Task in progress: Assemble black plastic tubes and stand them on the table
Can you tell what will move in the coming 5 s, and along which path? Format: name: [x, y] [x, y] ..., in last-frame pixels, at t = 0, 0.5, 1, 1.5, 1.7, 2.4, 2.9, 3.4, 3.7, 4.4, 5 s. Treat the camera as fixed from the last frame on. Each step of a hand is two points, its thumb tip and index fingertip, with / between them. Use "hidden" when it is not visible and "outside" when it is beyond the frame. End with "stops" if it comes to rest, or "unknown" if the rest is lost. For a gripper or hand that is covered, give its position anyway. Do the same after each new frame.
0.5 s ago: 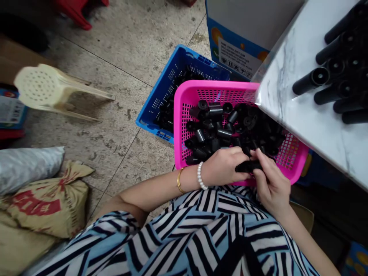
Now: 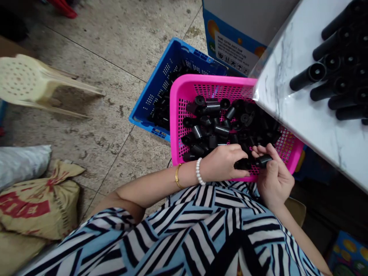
black plastic tube: [243, 163] [237, 160] [244, 136] [302, 70] stops
black plastic tube: [264, 160] [246, 156] [316, 153] hidden hidden hidden hidden hidden hidden hidden hidden
black plastic tube: hidden hidden hidden hidden hidden hidden [220, 160] [228, 165] [223, 166] [234, 167] [228, 166]
short black plastic sleeve: hidden hidden hidden hidden hidden hidden hidden hidden [247, 155] [247, 169] [240, 173]
left hand: [252, 174]/[248, 161] [247, 165]/[240, 161] [256, 145]/[265, 135] [299, 76]/[307, 47] [255, 77]/[259, 66] [219, 109]/[224, 104] [228, 166]/[227, 152] [236, 177]/[236, 162] [232, 176]/[232, 159] [238, 178]/[238, 161] [230, 168]/[235, 162]
right hand: [270, 162]/[270, 146] [243, 171]/[243, 152] [301, 157]/[334, 143] [340, 123]/outside [321, 146]/[345, 140] [234, 104]/[233, 99] [240, 125]/[242, 122] [235, 129]/[227, 117] [247, 162]/[243, 146] [242, 174]/[242, 173] [238, 178]/[236, 178]

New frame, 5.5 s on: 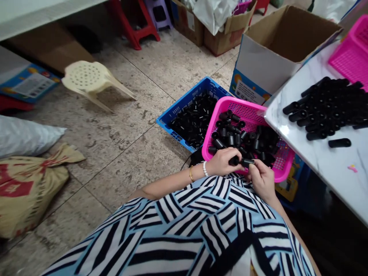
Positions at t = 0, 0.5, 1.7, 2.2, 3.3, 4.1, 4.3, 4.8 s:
black plastic tube: [234, 161] [236, 164] [228, 147] [228, 148] [252, 128] [249, 151] [245, 156] [246, 156]
left hand: [245, 166]/[240, 162] [241, 170]/[243, 165] [237, 147]/[237, 139] [238, 150]/[238, 145] [257, 134]/[255, 129] [251, 158]/[255, 151] [247, 161]/[249, 154] [253, 164]/[251, 156]
right hand: [253, 165]/[249, 168] [233, 167]/[237, 174] [235, 158]/[236, 141] [264, 143]/[274, 134] [253, 155]/[256, 152] [266, 155]/[266, 146] [259, 159]/[260, 149] [252, 161]/[252, 151]

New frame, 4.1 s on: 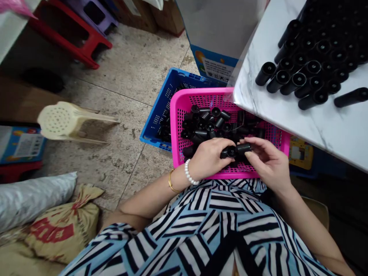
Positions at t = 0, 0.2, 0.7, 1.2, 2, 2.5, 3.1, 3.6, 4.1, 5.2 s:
black plastic tube: [228, 152] [228, 157] [227, 158] [226, 153] [258, 83] [266, 82] stops
black plastic tube: [245, 149] [242, 156] [239, 153] [243, 160] [336, 102] [329, 103] stops
left hand: [234, 159]/[236, 148] [232, 161]/[233, 152] [238, 164]/[234, 155] [241, 160]/[239, 154] [260, 95]/[264, 78] [244, 121]/[239, 118] [246, 131]/[247, 134] [235, 115]/[239, 115] [241, 132]/[245, 129] [252, 134]/[251, 125]
right hand: [248, 153]/[246, 140] [241, 159]/[238, 147] [235, 163]/[231, 151] [245, 165]/[252, 155] [322, 114]/[355, 99] [253, 139]/[253, 132] [265, 152]/[261, 139] [265, 151]/[261, 143] [244, 136]/[247, 130] [298, 185]/[298, 180]

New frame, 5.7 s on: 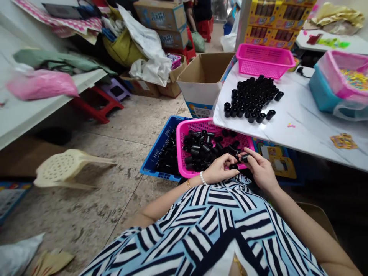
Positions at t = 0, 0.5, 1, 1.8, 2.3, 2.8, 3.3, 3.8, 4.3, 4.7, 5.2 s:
black plastic tube: [233, 166] [224, 166] [225, 167] [225, 166] [224, 165] [213, 162] [213, 155] [210, 158] [200, 154] [190, 151] [187, 149]
short black plastic sleeve: [244, 158] [233, 164] [233, 166] [233, 164] [231, 164] hidden hidden hidden hidden hidden hidden
short black plastic sleeve: hidden hidden hidden hidden hidden hidden [228, 161] [230, 159] [212, 163] hidden hidden
left hand: [239, 171]/[235, 165] [231, 172]/[231, 160] [230, 171]/[231, 159] [230, 171]/[231, 157] [230, 171]/[230, 156] [221, 160]/[221, 164] [219, 152]/[223, 152] [219, 157]/[220, 154] [207, 157]/[208, 153] [193, 153]/[196, 150] [185, 149]/[192, 145]
right hand: [249, 156]/[245, 147] [236, 165]/[233, 157] [233, 167]/[232, 162] [234, 165]/[232, 161] [232, 165]/[230, 161] [234, 166]/[229, 164] [228, 162]/[227, 159] [229, 163]/[227, 157] [226, 162]/[220, 158] [244, 150]/[240, 148] [233, 155]/[230, 152]

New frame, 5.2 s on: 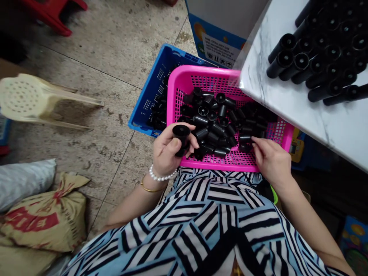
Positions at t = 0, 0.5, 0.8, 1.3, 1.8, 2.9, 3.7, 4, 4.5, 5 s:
black plastic tube: [181, 138] [178, 136] [170, 136] [166, 148] [158, 144] [175, 154] [188, 159] [193, 164] [195, 163] [198, 164]
short black plastic sleeve: hidden hidden hidden hidden hidden hidden [212, 150] [216, 158] stops
left hand: [177, 140]/[192, 129] [175, 139]/[188, 127] [162, 136]/[184, 128] [162, 154]/[177, 138] [149, 146]/[169, 130] [184, 159]/[185, 144] [199, 167]/[201, 146] [203, 173]/[205, 154] [207, 173]/[206, 154] [206, 170]/[209, 158]
right hand: [251, 147]/[247, 139] [246, 159]/[248, 159] [254, 144]/[255, 148] [230, 155]/[220, 144] [217, 157]/[205, 146] [199, 147]/[200, 144] [212, 159]/[209, 142] [217, 163]/[212, 149] [217, 166]/[212, 153] [214, 167]/[208, 152]

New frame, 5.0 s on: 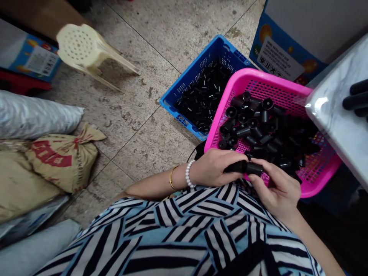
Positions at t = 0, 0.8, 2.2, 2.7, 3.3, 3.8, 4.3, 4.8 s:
black plastic tube: [236, 166] [206, 141] hidden [234, 139] [237, 148] [235, 143] [236, 144] [239, 151]
black plastic tube: hidden hidden [262, 138] [279, 146] [269, 156] [267, 154] [265, 157] [267, 157]
left hand: [243, 176]/[250, 165] [196, 123]/[209, 126] [234, 128]/[232, 127] [239, 148]/[242, 133] [250, 158]/[252, 146] [255, 146]/[244, 141] [256, 144]/[242, 143] [260, 143]/[248, 148]
right hand: [250, 176]/[253, 159] [243, 162]/[246, 158] [266, 139]/[265, 131] [277, 150]/[277, 139] [266, 163]/[267, 146] [268, 161]/[269, 144] [264, 164]/[272, 146] [263, 165]/[274, 147]

